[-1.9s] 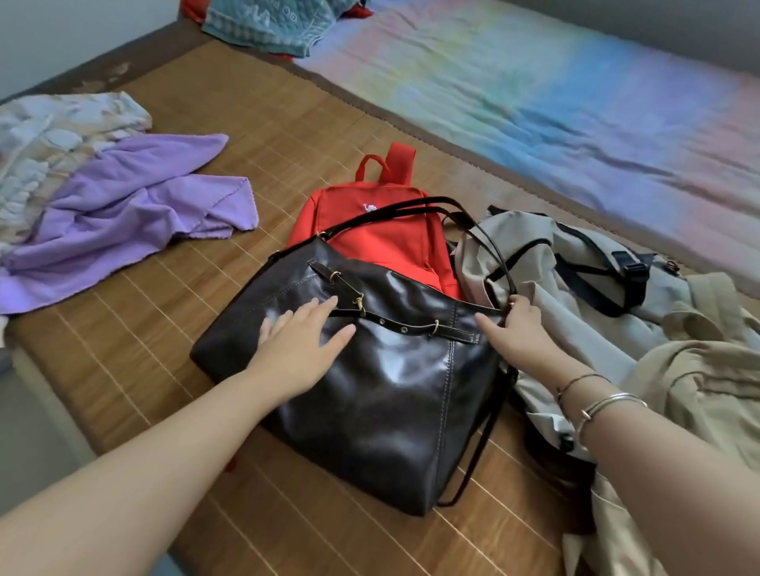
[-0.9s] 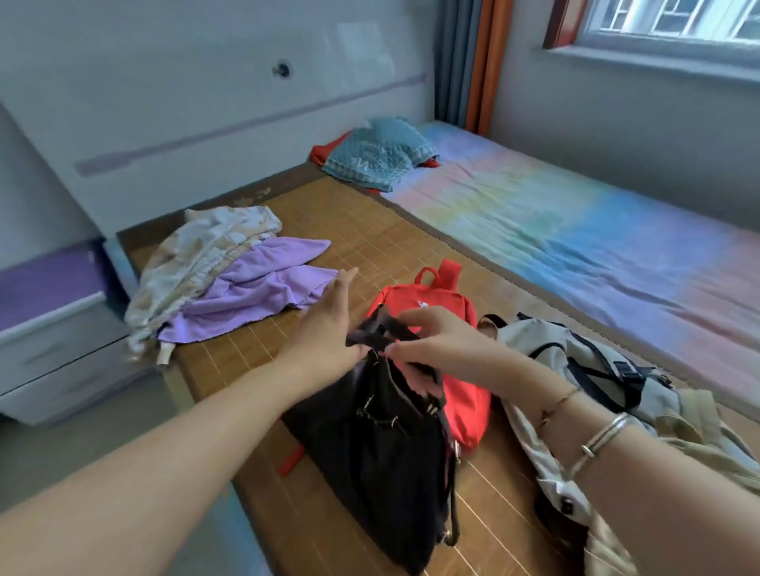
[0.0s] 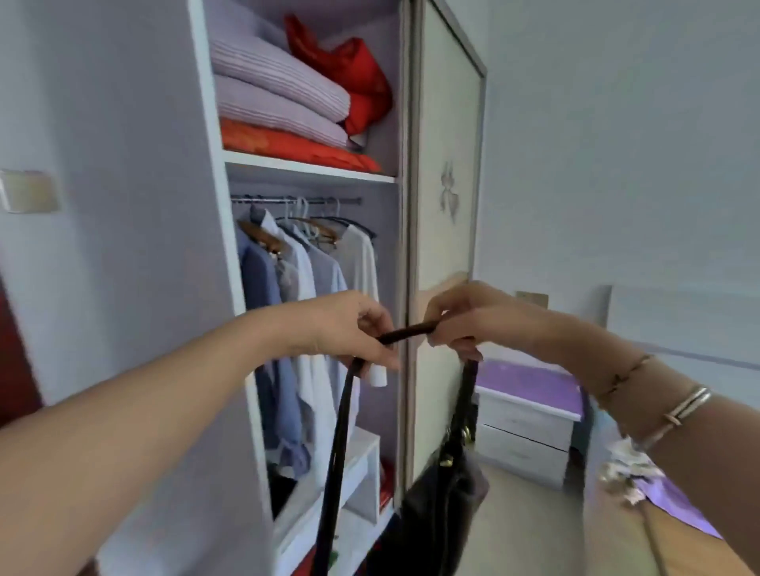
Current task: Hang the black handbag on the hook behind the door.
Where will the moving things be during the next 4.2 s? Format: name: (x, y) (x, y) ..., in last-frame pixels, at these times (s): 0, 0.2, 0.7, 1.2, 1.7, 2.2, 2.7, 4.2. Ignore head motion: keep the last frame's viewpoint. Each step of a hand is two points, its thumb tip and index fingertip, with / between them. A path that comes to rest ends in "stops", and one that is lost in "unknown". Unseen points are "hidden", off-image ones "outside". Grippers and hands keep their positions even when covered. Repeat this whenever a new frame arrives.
black leather handbag: (427, 523) outside outside outside hidden hidden hidden hidden
left hand: (403, 366)/(393, 352) (109, 353)/(103, 348) outside unknown
right hand: (431, 341)/(433, 344) (151, 289)/(151, 291) outside outside unknown

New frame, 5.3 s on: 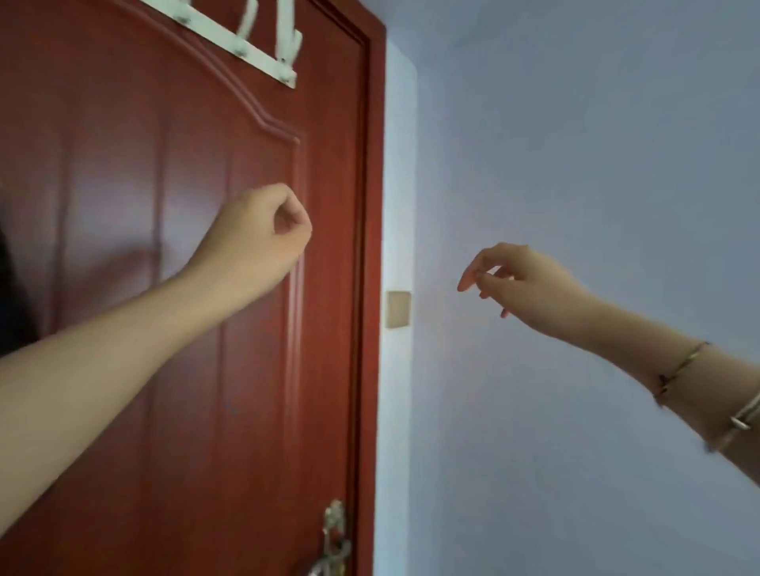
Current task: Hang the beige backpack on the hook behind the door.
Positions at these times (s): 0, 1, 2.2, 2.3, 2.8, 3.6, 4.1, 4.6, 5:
left hand: (328, 235)/(337, 238) outside unknown

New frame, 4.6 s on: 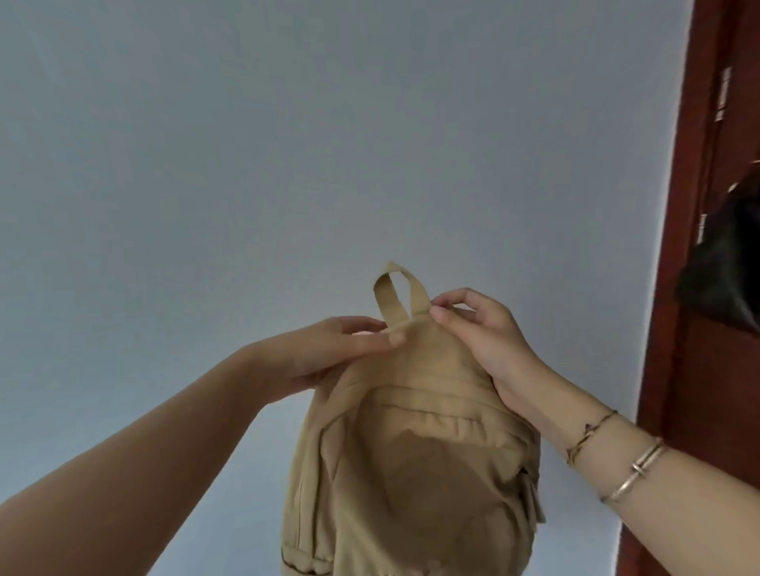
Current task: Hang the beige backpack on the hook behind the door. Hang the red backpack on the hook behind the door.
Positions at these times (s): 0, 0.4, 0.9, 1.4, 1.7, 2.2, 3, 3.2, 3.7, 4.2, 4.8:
beige backpack: (416, 457) (620, 406) outside outside outside outside outside outside outside outside hidden
left hand: (404, 330)/(407, 335) (650, 266)/(661, 263) outside outside outside outside outside outside outside unknown
right hand: (437, 308)/(434, 309) (685, 276)/(674, 294) outside outside outside outside outside outside outside unknown

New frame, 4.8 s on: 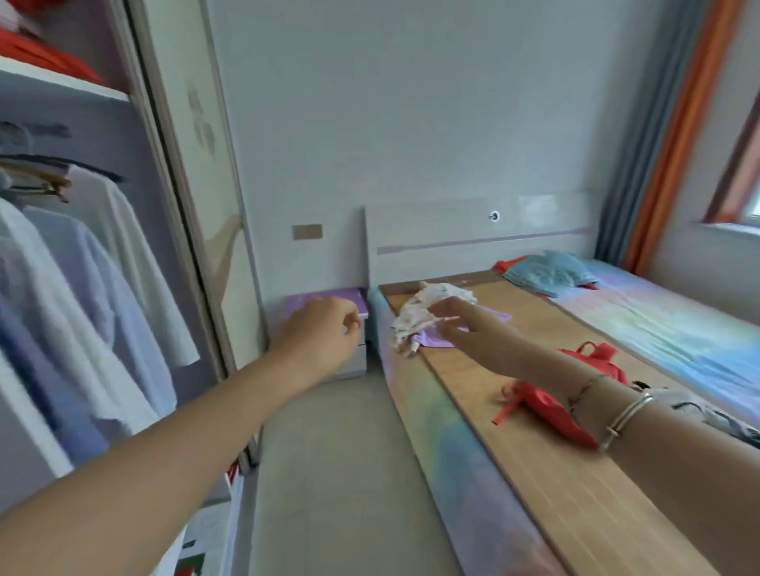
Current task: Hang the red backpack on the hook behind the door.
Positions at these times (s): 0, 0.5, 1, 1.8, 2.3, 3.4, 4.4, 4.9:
red backpack: (570, 392) (570, 392) (570, 392) (583, 394) (576, 384) (666, 364) hidden hidden
left hand: (362, 320)/(368, 326) (460, 325)/(465, 331) (526, 334)/(530, 340) (547, 378)/(534, 373) (541, 354)/(536, 364) (747, 305)/(731, 314) unknown
right hand: (447, 326)/(437, 313) (544, 350)/(541, 348) (613, 363)/(609, 364) (618, 393)/(631, 398) (623, 376)/(620, 381) outside unknown

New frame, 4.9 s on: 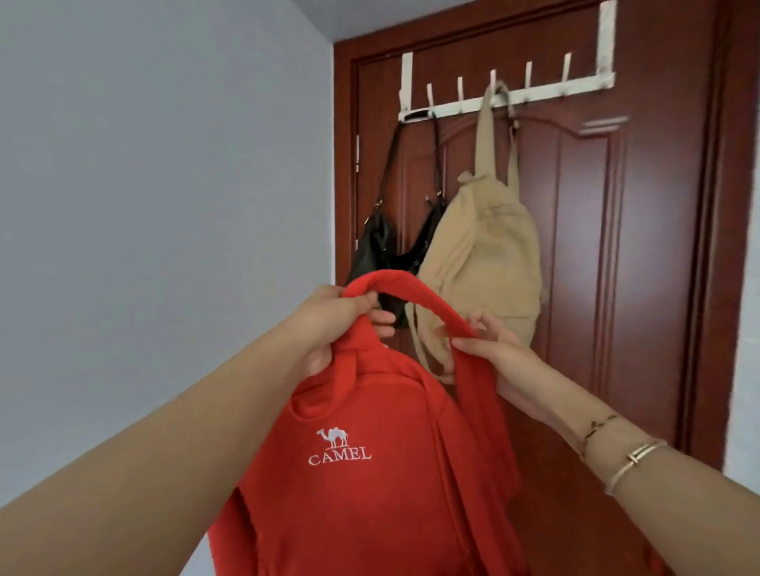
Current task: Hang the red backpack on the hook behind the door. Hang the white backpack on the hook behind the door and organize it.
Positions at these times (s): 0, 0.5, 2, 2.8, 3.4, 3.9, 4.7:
red backpack: (362, 487) (552, 304) (549, 215) (537, 224) hidden hidden hidden
left hand: (377, 296)/(382, 301) (520, 178)/(518, 149) (530, 124)/(536, 87) (614, 217)/(629, 196) unknown
right hand: (451, 348)/(475, 336) (568, 210)/(562, 194) (577, 132)/(564, 120) (703, 228)/(695, 206) unknown

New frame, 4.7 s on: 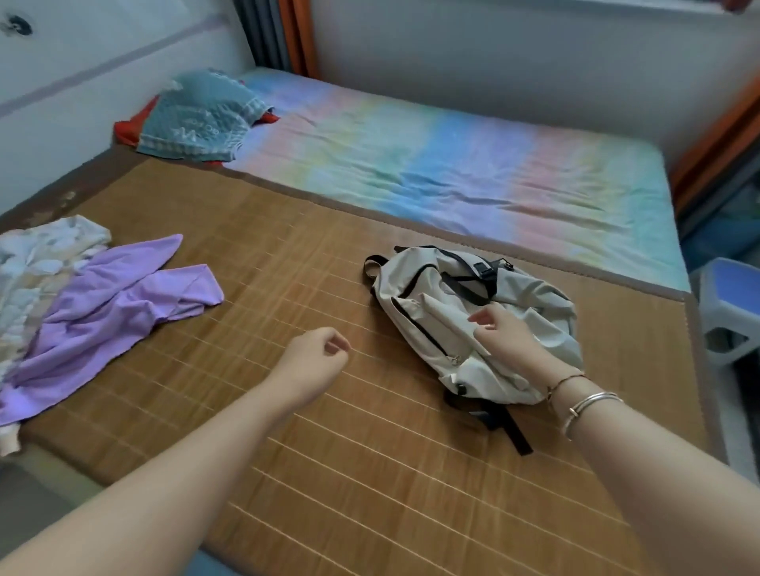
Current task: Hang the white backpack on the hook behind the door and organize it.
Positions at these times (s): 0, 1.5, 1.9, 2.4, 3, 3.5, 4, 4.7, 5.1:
white backpack with black trim: (475, 323) (433, 466) (460, 463) outside hidden hidden hidden hidden hidden
left hand: (343, 346)/(354, 344) (402, 394)/(375, 358) (417, 395)/(427, 382) outside unknown
right hand: (479, 328)/(472, 317) (449, 377)/(464, 369) (501, 383)/(495, 386) outside unknown

